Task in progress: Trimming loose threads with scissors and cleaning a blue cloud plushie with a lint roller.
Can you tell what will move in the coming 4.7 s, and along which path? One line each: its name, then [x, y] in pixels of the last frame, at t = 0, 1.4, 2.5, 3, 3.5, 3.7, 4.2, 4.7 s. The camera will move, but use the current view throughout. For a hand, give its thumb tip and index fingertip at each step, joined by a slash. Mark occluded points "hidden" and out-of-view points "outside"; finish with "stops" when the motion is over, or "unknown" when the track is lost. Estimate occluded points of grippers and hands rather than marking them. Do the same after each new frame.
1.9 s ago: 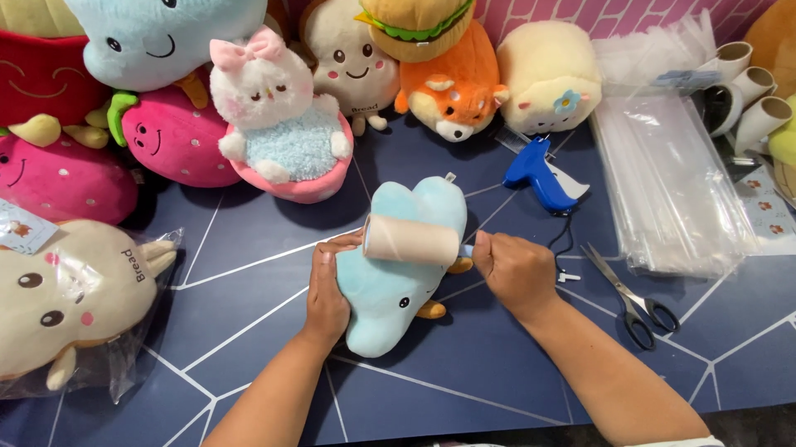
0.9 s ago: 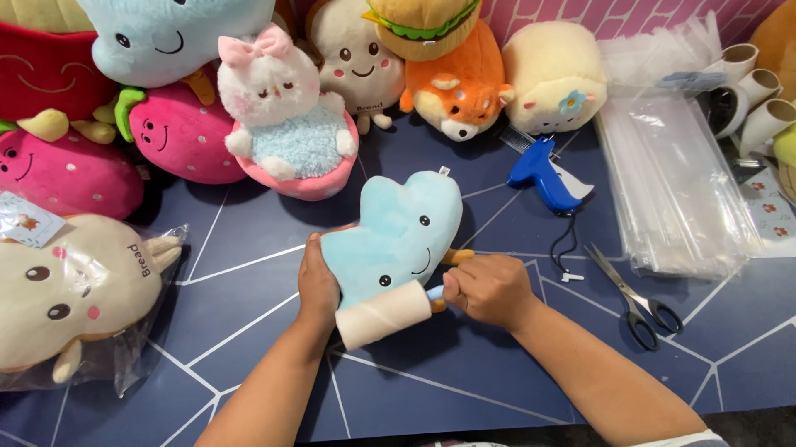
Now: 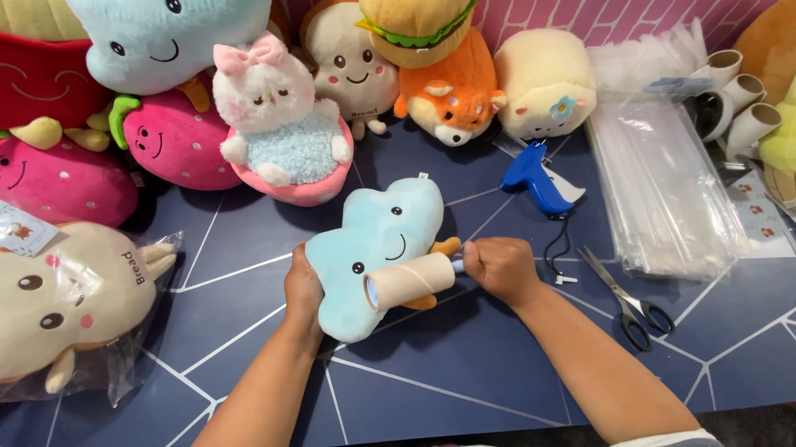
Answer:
small blue cloud plushie: [377, 252] [382, 260] [391, 265] [392, 270] [416, 283] [442, 289] [425, 289] [422, 288]
lint roller with blue handle: [413, 281] [431, 255] [465, 195] [450, 226] [489, 179] [476, 189] [456, 185] [458, 208]
left hand: [305, 241]/[332, 249] [291, 252]/[321, 262] [306, 263]/[336, 273] [321, 280]/[349, 289] [358, 292]/[363, 255] [423, 329]/[364, 232] [402, 306]/[386, 249] [401, 306]/[368, 243]
right hand: [464, 242]/[485, 271] [489, 231]/[493, 259] [525, 205]/[524, 244] [512, 222]/[507, 258] [505, 194]/[482, 256] [492, 218]/[470, 250] [503, 222]/[474, 240] [519, 213]/[528, 252]

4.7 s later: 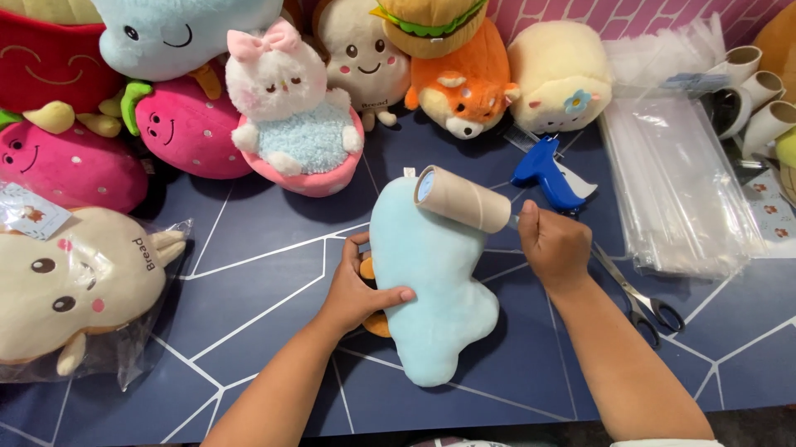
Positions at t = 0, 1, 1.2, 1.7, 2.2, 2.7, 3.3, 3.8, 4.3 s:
small blue cloud plushie: [429, 281] [432, 289] [439, 294] [413, 264] [399, 260] [403, 267] [399, 266] [390, 266] [388, 260]
lint roller with blue handle: [466, 201] [418, 281] [461, 203] [430, 319] [432, 343] [444, 251] [440, 253] [462, 319] [455, 334]
left hand: [408, 298]/[375, 235] [433, 317]/[385, 245] [437, 321]/[394, 247] [374, 249]/[364, 227] [358, 234]/[356, 222] [359, 245]/[360, 226] [357, 254]/[359, 226] [349, 254]/[354, 227] [343, 246]/[346, 218]
right hand: [528, 207]/[536, 246] [494, 259]/[515, 281] [541, 217]/[551, 259] [478, 263]/[507, 280] [467, 282]/[490, 285] [492, 224]/[514, 249] [493, 223]/[507, 255] [486, 252]/[509, 272] [484, 270]/[511, 275]

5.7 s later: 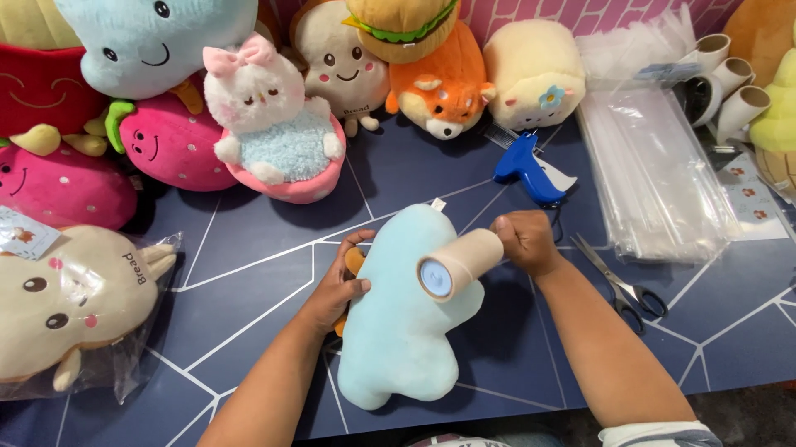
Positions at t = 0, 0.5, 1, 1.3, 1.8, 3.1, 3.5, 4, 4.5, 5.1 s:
small blue cloud plushie: [404, 308] [411, 297] [388, 266] [388, 262] [396, 267] [425, 281] [422, 283] [401, 231] [398, 232] [401, 224]
lint roller with blue handle: [463, 263] [450, 202] [424, 264] [406, 315] [411, 242] [466, 172] [447, 191] [430, 195] [443, 176] [376, 247]
left hand: [372, 289]/[373, 238] [384, 280]/[370, 241] [352, 244]/[338, 230] [354, 240]/[339, 230] [367, 254]/[347, 236] [382, 274]/[351, 227] [382, 289]/[358, 239] [389, 274]/[342, 256] [384, 284]/[342, 269] [369, 275]/[345, 232]
right hand: [495, 214]/[499, 246] [514, 200]/[520, 239] [472, 230]/[496, 252] [453, 269]/[475, 274] [476, 230]/[494, 257] [506, 192]/[485, 236] [491, 200]/[492, 236] [477, 243]/[485, 223] [468, 239]/[483, 225] [420, 292]/[432, 277]

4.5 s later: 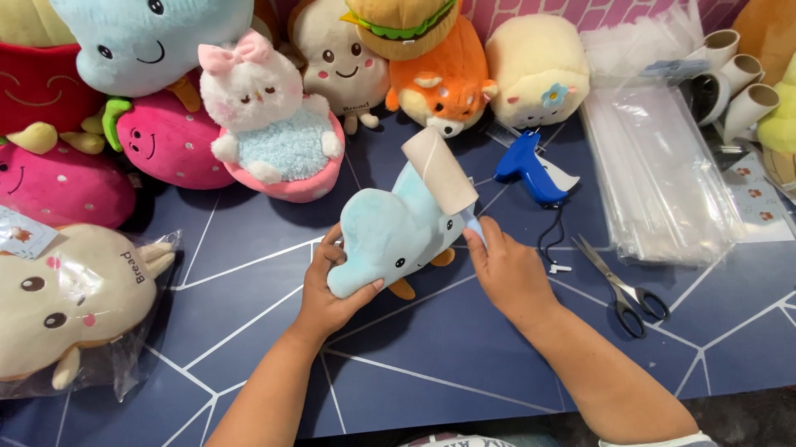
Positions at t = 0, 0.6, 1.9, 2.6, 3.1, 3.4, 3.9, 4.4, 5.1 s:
small blue cloud plushie: [396, 231] [399, 222] [384, 215] [389, 209] [387, 212] [388, 218] [392, 224] [397, 227] [385, 219]
lint roller with blue handle: [442, 174] [373, 246] [471, 175] [362, 285] [408, 227] [466, 178] [461, 177] [457, 178] [418, 214]
left hand: [380, 283]/[338, 267] [367, 273]/[343, 229] [337, 238]/[337, 224] [342, 245]/[335, 228] [345, 255]/[326, 215] [346, 261]/[329, 210] [349, 271]/[342, 212] [348, 270]/[340, 215] [330, 250]/[325, 214]
right hand: [467, 238]/[481, 223] [417, 291]/[430, 276] [482, 230]/[494, 235] [409, 318]/[419, 301] [444, 273]/[458, 271] [481, 232]/[491, 235] [477, 235]/[487, 237] [474, 236]/[484, 238] [451, 259]/[463, 255]

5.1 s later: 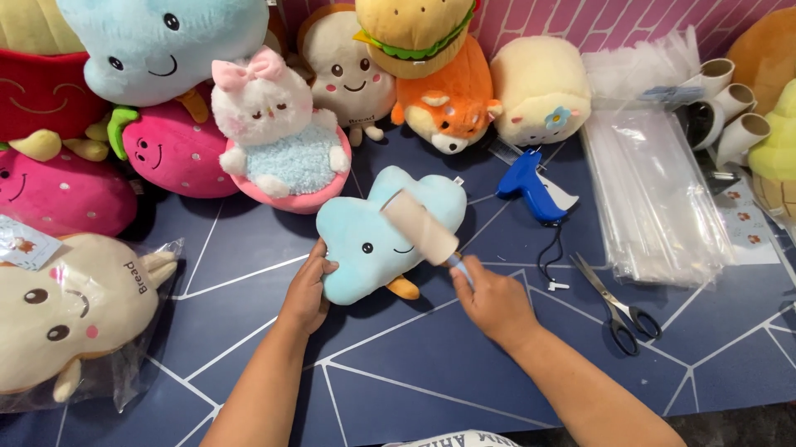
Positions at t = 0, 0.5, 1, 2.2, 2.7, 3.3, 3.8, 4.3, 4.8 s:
small blue cloud plushie: [389, 233] [386, 227] [385, 226] [397, 229] [409, 232] [417, 244] [417, 246] [419, 244] [407, 237]
lint roller with blue handle: [422, 230] [383, 273] [384, 265] [419, 231] [411, 239] [431, 225] [447, 198] [479, 188] [475, 192]
left hand: [335, 264]/[329, 226] [330, 258]/[338, 228] [333, 252]/[329, 233] [379, 292]/[339, 225] [387, 304]/[354, 231] [383, 312]/[361, 239] [387, 315]/[368, 239] [375, 300]/[351, 235] [370, 283]/[346, 237]
right hand: [454, 276]/[465, 271] [426, 309]/[437, 300] [424, 303]/[434, 290] [446, 286]/[461, 274] [443, 294]/[455, 276] [472, 274]/[482, 257] [483, 256]/[495, 239] [496, 245]/[507, 241] [494, 246]/[506, 250]

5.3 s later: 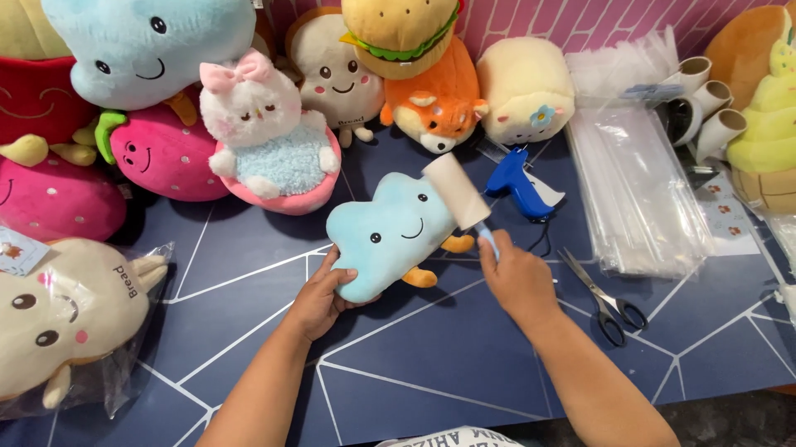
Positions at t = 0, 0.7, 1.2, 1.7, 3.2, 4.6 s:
small blue cloud plushie: [392, 236] [396, 234] [403, 234] [417, 230] [400, 237] [394, 237]
lint roller with blue handle: [458, 194] [478, 184] [411, 235] [370, 288] [455, 195] [471, 186]
left hand: [356, 271]/[342, 237] [359, 271]/[345, 237] [369, 285]/[344, 235] [383, 303]/[368, 244] [364, 285]/[341, 233] [363, 286]/[334, 251]
right hand: [481, 246]/[494, 247] [495, 234]/[508, 243] [448, 279]/[461, 272] [420, 321]/[429, 308] [480, 245]/[492, 251] [492, 234]/[507, 249]

